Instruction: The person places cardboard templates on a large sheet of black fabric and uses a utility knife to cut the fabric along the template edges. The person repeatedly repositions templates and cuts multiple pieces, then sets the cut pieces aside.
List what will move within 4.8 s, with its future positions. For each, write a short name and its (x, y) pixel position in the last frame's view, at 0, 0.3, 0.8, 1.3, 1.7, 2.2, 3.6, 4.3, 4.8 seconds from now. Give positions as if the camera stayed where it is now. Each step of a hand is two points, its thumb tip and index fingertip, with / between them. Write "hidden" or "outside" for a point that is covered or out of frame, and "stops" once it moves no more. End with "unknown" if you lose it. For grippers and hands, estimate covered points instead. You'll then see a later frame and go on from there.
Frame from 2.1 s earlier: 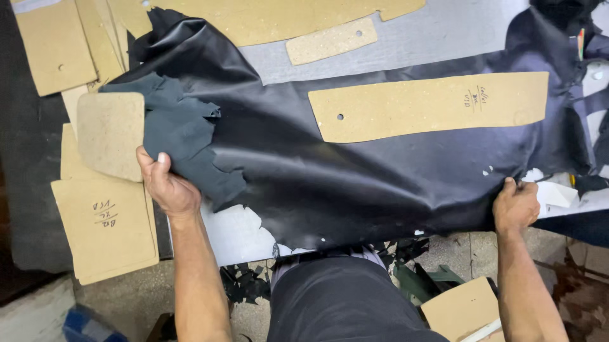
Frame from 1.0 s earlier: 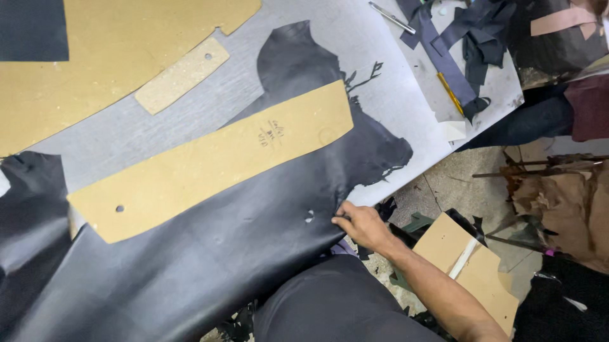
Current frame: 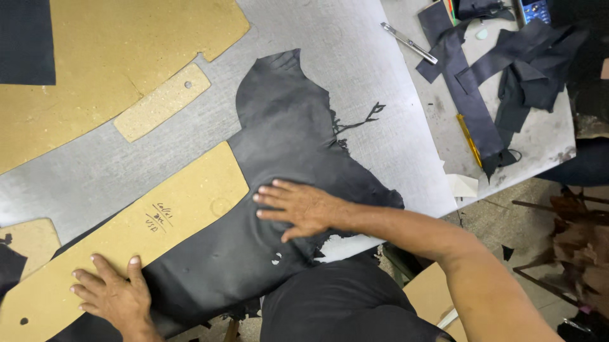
large black leather sheet: (228, 261) (228, 261) (228, 261) (228, 261) (228, 261) (158, 285) (257, 213) stops
long cardboard collar template: (124, 242) (139, 230) (146, 230) (142, 228) (140, 226) (118, 244) (118, 244) (118, 244) (138, 228)
taped rectangular cardboard template: outside outside outside outside outside outside (224, 193) (258, 223) (499, 134)
left hand: (137, 255)/(93, 254) (151, 254)/(106, 252) (163, 248)/(119, 246) (162, 235)/(115, 235) (162, 232)/(125, 225) outside (172, 278)/(174, 260) (185, 208)/(190, 195) (249, 199)/(240, 173)
right hand: (282, 243)/(258, 210) (266, 101)/(256, 59) (263, 82)/(256, 45) (242, 58)/(249, 40) (234, 135)/(226, 109) (202, 206)/(195, 177) (277, 256)/(275, 241) (321, 248)/(307, 230) (443, 181)/(461, 165)

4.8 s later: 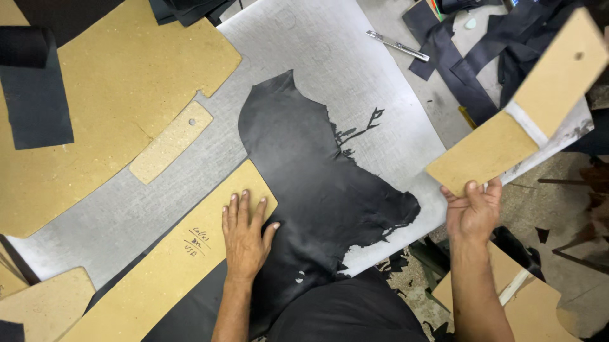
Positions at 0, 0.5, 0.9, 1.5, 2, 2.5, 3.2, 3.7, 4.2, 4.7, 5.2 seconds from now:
large black leather sheet: (285, 242) (285, 242) (285, 242) (285, 242) (285, 242) (301, 246) (274, 267) stops
taped rectangular cardboard template: (523, 123) (354, 147) (320, 196) (314, 179) (316, 183) (315, 178) (308, 171) (305, 173) (297, 172) (306, 172) (306, 170)
left hand: (273, 224)/(261, 201) (244, 194)/(230, 177) (304, 177)/(291, 144) (318, 171)/(288, 123) (319, 173)/(289, 127) (331, 182)/(293, 130) (320, 173)/(282, 113) (308, 177)/(292, 116) (291, 167)/(287, 118) (292, 169)/(288, 119) (295, 164)/(286, 122)
right hand: (471, 181)/(487, 161) (381, 198)/(377, 177) (367, 245)/(363, 225) (353, 226)/(354, 194) (280, 89)/(277, 65) (275, 88)/(284, 84) (355, 151)/(355, 145) (362, 230)/(358, 216) (335, 179)/(339, 171) (357, 217)/(358, 209) (351, 229)/(357, 215)

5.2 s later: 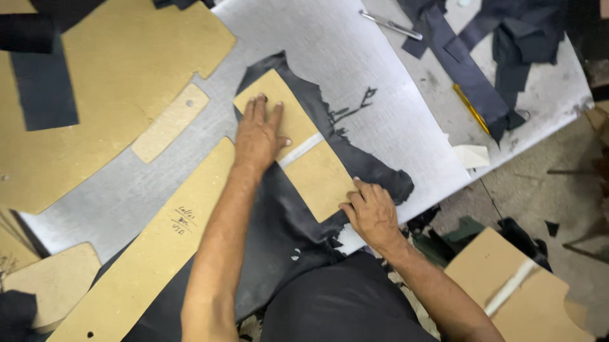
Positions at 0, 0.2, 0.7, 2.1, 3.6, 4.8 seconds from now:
taped rectangular cardboard template: (300, 150) (304, 146) (217, 144) (118, 166) stops
short cardboard template marked USA: hidden hidden hidden (105, 162) (285, 134) (290, 145)
left hand: (289, 144)/(280, 103) (305, 175)/(294, 150) (213, 263)/(205, 253) (95, 213)/(106, 196) (311, 157)/(275, 103) (314, 167)/(279, 111)
right hand: (342, 207)/(348, 192) (345, 196)/(357, 169) (262, 191)/(258, 180) (304, 246)/(299, 239) (363, 177)/(362, 167) (367, 181)/(367, 172)

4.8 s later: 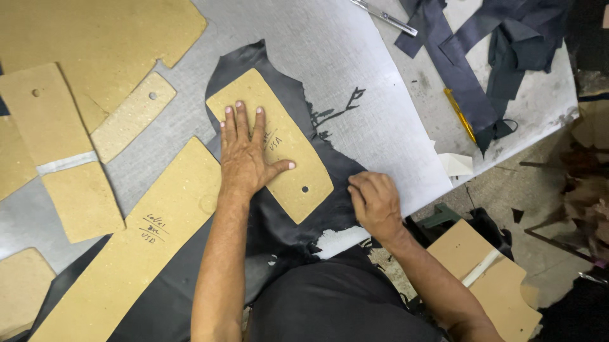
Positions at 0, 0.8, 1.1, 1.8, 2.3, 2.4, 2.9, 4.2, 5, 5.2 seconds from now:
short cardboard template marked USA: (270, 145) (273, 141) (273, 143) (280, 141) (276, 140) (276, 139) (273, 139) (280, 134) (278, 132) (284, 135)
silver utility knife: (385, 16) (385, 16) (367, 5) (241, 68) (281, 72) (273, 72) (334, 169) (218, 115) (296, 210) (314, 231)
left hand: (296, 170)/(258, 107) (299, 162)/(259, 103) (300, 162)/(259, 101) (305, 160)/(265, 101) (302, 161)/(266, 95) (302, 163)/(266, 95) (304, 167)/(266, 97) (268, 127)/(263, 102) (275, 125)/(268, 85) (282, 120)/(273, 85)
right hand: (351, 188)/(351, 178) (331, 181)/(329, 169) (372, 29)/(370, 4) (244, 91)/(227, 83) (295, 77)/(288, 64) (283, 81)/(277, 67) (332, 169)/(331, 157) (217, 117)/(220, 103) (269, 179)/(272, 173) (312, 234)/(312, 225)

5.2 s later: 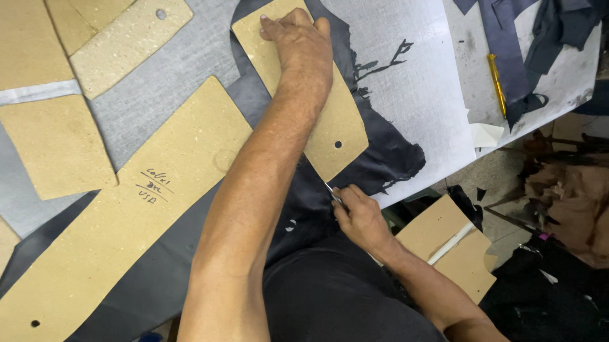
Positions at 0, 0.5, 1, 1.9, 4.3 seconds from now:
large black leather sheet: (171, 276) (171, 276) (289, 212) (254, 210) (248, 213)
short cardboard template marked USA: (304, 87) (298, 87) (299, 89) (297, 101) hidden
silver utility knife: (336, 196) (361, 167) (439, 126) outside (405, 160)
left hand: (304, 70)/(300, 24) (313, 121)/(307, 37) (305, 111)/(304, 40) (285, 81)/(286, 43) unknown
right hand: (332, 198)/(333, 190) (357, 180)/(341, 169) (427, 136)/(420, 125) outside (416, 160)/(422, 159)

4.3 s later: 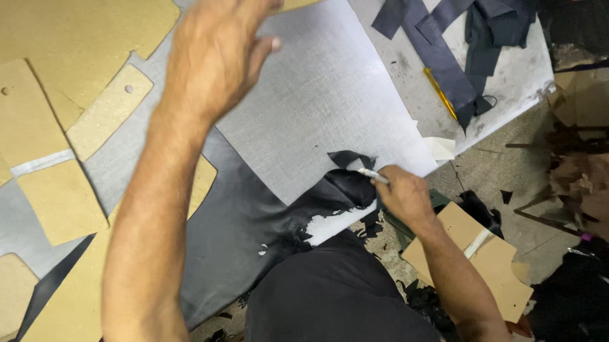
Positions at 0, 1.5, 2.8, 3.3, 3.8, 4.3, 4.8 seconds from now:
large black leather sheet: (224, 242) (187, 276) (210, 260) (236, 239) (222, 261) (215, 217) (215, 217)
long cardboard collar template: (90, 280) (90, 280) (27, 337) (92, 282) (186, 226) (206, 217) (208, 292)
silver utility knife: (373, 175) hidden (321, 212) (301, 224) (388, 198) (414, 130) (414, 130)
right hand: (382, 174)/(390, 172) (355, 219)/(344, 208) (309, 219)/(327, 208) (296, 226)/(308, 224) (378, 201)/(387, 200) (364, 169)/(369, 151) (291, 195)/(277, 156)

